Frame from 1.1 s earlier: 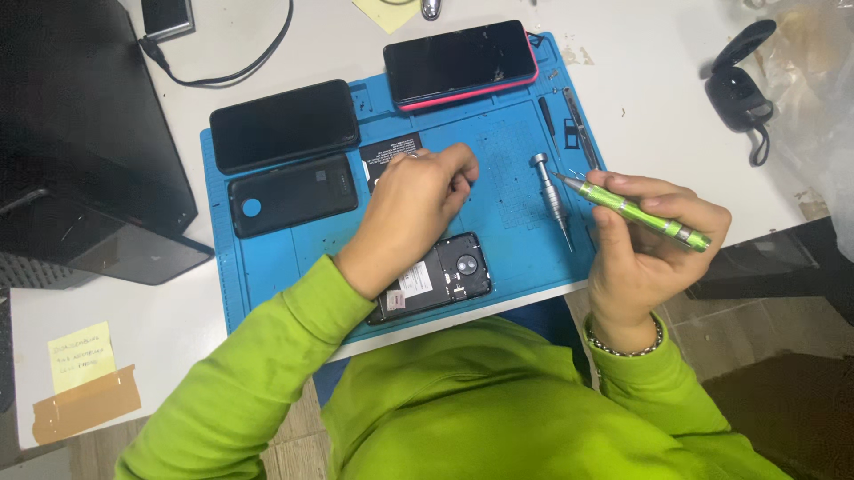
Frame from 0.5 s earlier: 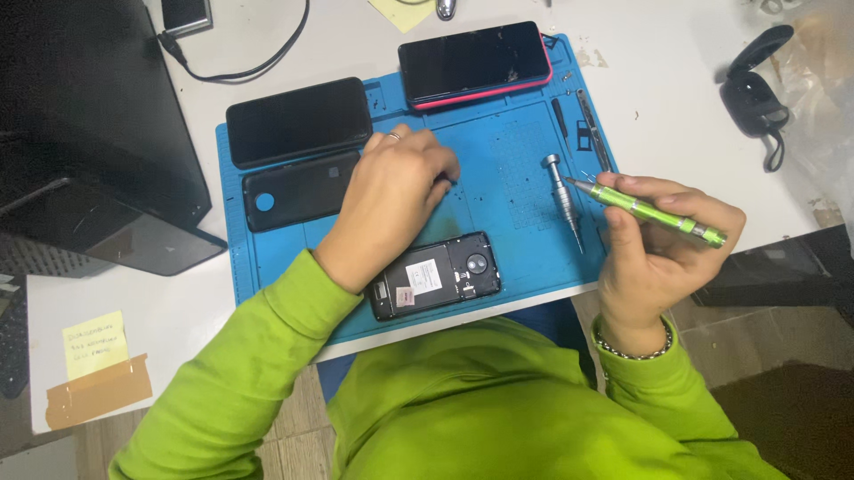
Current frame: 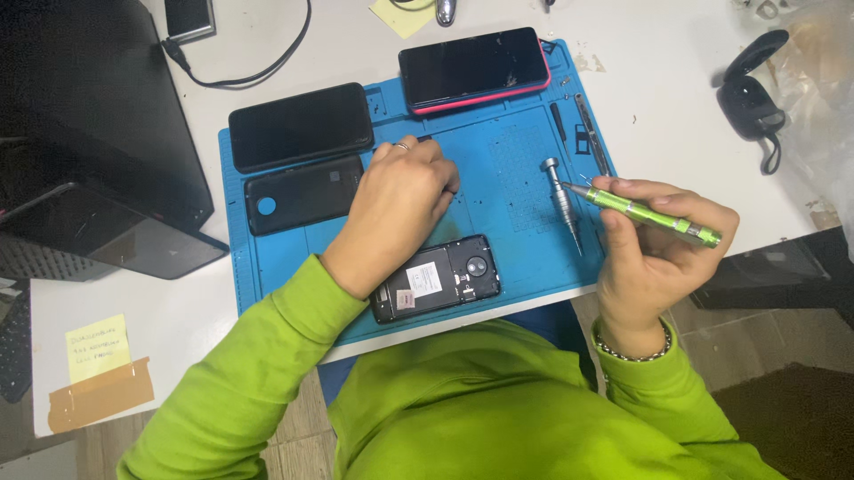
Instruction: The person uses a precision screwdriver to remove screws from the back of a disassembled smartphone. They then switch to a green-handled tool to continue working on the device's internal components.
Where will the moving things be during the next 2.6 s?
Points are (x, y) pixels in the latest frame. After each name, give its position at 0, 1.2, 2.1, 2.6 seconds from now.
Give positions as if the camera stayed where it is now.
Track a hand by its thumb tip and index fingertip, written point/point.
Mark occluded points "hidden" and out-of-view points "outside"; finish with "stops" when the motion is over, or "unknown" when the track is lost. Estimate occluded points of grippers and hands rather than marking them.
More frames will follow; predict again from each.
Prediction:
green precision screwdriver: (645, 215) (609, 324) (606, 339) (600, 344)
left hand: (445, 197)/(443, 196) (504, 249)/(498, 253) (502, 252)/(496, 218) (496, 252)/(492, 223)
right hand: (613, 206)/(668, 207) (563, 318)/(624, 312) (551, 327)/(620, 330) (553, 348)/(612, 332)

